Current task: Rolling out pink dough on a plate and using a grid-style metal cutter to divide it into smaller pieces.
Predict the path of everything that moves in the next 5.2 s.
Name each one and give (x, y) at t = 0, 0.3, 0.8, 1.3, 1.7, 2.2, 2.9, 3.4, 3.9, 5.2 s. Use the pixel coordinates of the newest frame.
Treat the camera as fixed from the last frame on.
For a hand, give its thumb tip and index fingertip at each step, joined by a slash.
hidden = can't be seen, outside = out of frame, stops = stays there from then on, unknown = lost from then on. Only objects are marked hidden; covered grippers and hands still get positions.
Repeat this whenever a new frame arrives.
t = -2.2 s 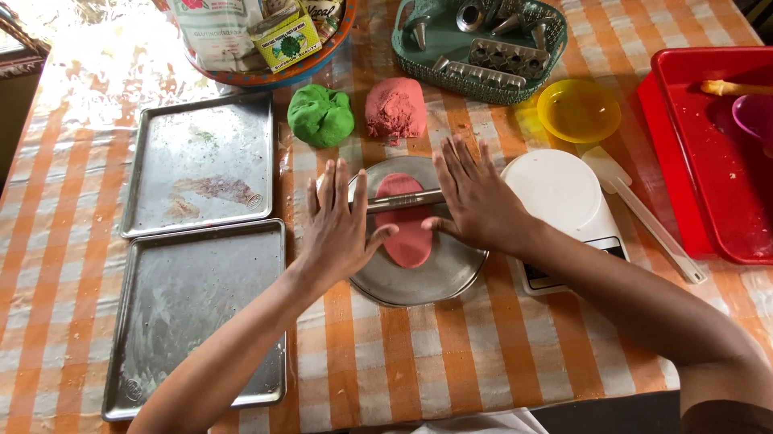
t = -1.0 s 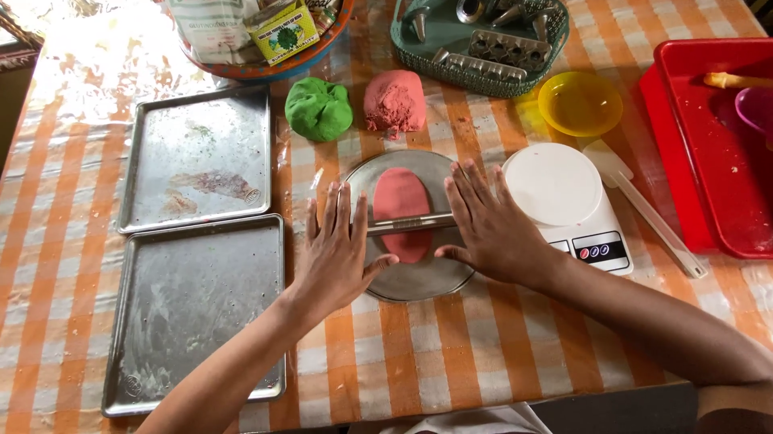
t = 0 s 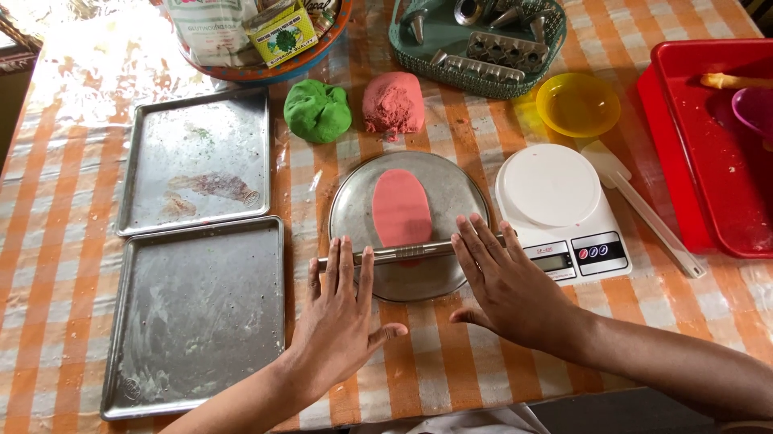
steel rolling pin: (413, 251) (408, 239) (406, 214) (405, 208) (405, 205) (405, 190) (402, 182) (401, 173) (398, 167) (402, 184)
left hand: (409, 327)/(370, 249) (411, 294)/(365, 228) (399, 223)/(355, 179) (402, 264)/(351, 205) (399, 274)/(351, 215) (391, 243)/(346, 191) (394, 243)/(356, 185) (390, 211)/(357, 166) (385, 196)/(356, 153) (393, 205)/(359, 152)
right hand: (446, 320)/(453, 236) (440, 297)/(450, 216) (424, 229)/(440, 167) (426, 254)/(447, 187) (425, 266)/(442, 199) (418, 229)/(436, 168) (426, 240)/(440, 175) (416, 216)/(434, 156) (409, 201)/(433, 139) (418, 202)/(440, 135)

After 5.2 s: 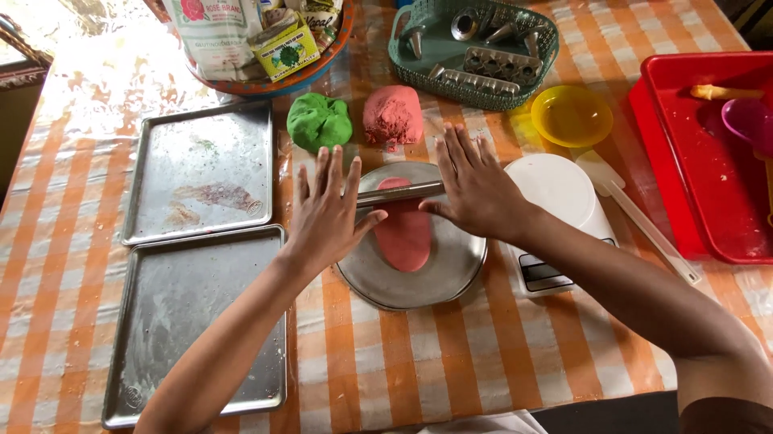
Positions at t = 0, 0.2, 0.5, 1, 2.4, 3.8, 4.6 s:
steel rolling pin: (401, 193) (401, 195) (403, 205) (405, 221) (404, 206) (406, 241) (410, 263)
left hand: (393, 213)/(359, 162) (391, 214)/(359, 167) (394, 243)/(356, 184) (398, 269)/(359, 206) (399, 263)/(367, 193) (398, 296)/(371, 223) (416, 351)/(370, 271)
right hand: (417, 210)/(438, 145) (419, 212)/(439, 151) (424, 234)/(440, 172) (431, 261)/(442, 195) (423, 248)/(432, 179) (431, 298)/(432, 218) (438, 339)/(440, 261)

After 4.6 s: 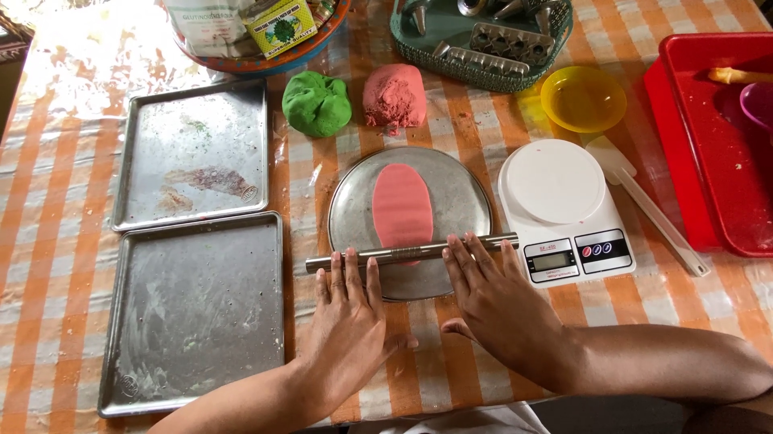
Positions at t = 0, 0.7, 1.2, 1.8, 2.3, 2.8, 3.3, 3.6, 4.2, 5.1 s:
steel rolling pin: (412, 252) (408, 228) (406, 202) (405, 195) (403, 174) (404, 178) (407, 197) (409, 210) (410, 222) (417, 246)
left hand: (417, 341)/(370, 260) (409, 284)/(371, 211) (405, 208)/(367, 159) (401, 220)/(360, 165) (395, 175)/(355, 119) (398, 184)/(357, 123) (408, 237)/(362, 174) (412, 265)/(366, 198) (406, 269)/(368, 200) (391, 313)/(374, 243)
right hand: (439, 330)/(443, 251) (423, 282)/(441, 203) (416, 220)/(435, 153) (417, 242)/(431, 170) (408, 188)/(427, 127) (411, 196)/(430, 129) (422, 246)/(438, 174) (426, 278)/(441, 200) (431, 260)/(446, 183) (442, 316)/(456, 235)

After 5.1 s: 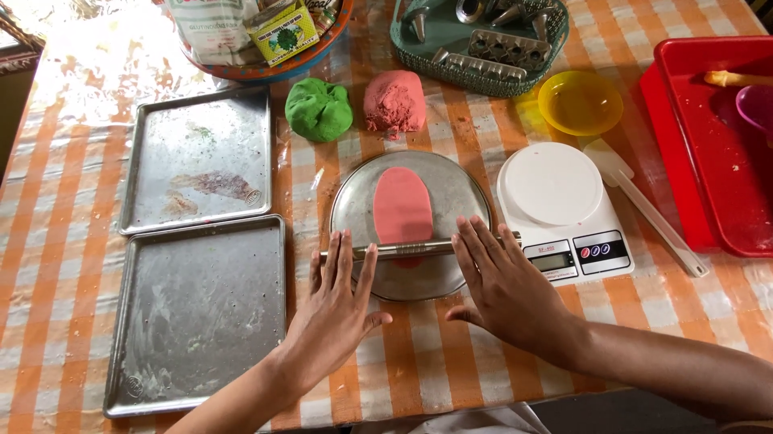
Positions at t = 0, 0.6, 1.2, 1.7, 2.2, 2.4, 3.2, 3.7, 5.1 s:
steel rolling pin: (417, 248) (417, 252) (415, 254) (508, 152) (715, 122) (700, 138) hidden hidden hidden
white spatula: (639, 200) (639, 200) (639, 200) (639, 200) (639, 200) (639, 200) (639, 200) (628, 194) (506, 133)
red plastic tray: (726, 146) (726, 146) (726, 146) (726, 146) (726, 146) (726, 146) (756, 178) (739, 185) (739, 185)
left hand: (391, 315)/(374, 246) (384, 285)/(366, 230) (365, 266)/(369, 250) (409, 284)/(359, 210) (407, 295)/(366, 223) (407, 297)/(369, 223) stops
right hand: (441, 318)/(454, 237) (431, 296)/(438, 224) (461, 268)/(449, 245) (541, 208)/(562, 185) (705, 143)/(737, 154) (690, 126)/(706, 149) (656, 211)/(685, 201) (642, 199)/(634, 205) (491, 131)/(492, 128)

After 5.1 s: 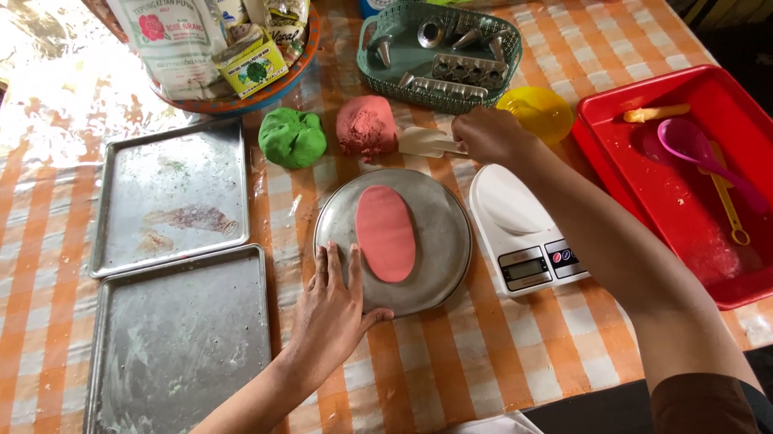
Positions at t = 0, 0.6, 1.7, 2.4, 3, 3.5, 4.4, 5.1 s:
metal grid cutter: (469, 71) (467, 68) (371, 225) (379, 225) (357, 213) (353, 213) (365, 219) (365, 222)
left hand: (393, 312)/(354, 247) (370, 309)/(352, 246) (351, 252)/(345, 218) (368, 255)/(340, 215) (348, 245)/(326, 218) (347, 245)/(323, 221) (357, 250)/(334, 225) (357, 256)/(337, 224)
right hand: (460, 146)/(461, 144) (483, 78)/(486, 58) (395, 218)/(379, 210) (406, 217)/(394, 206) (429, 164)/(414, 138) (550, 131)/(542, 129) (483, 124)/(470, 112) (413, 213)/(384, 191)

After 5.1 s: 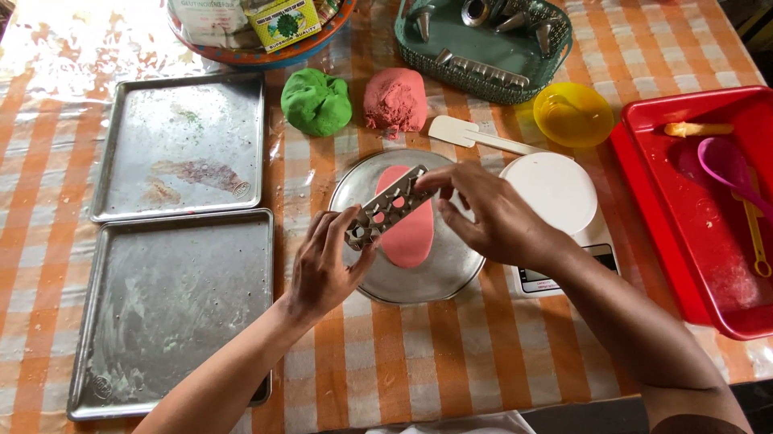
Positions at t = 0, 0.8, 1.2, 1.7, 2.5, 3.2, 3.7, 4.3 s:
right hand: (444, 204)/(417, 177) (439, 208)/(417, 175) (449, 216)/(411, 196) (430, 224)/(390, 213) (411, 261)/(386, 209) (406, 245)/(396, 252) (405, 273)/(390, 277) (417, 252)/(402, 255)

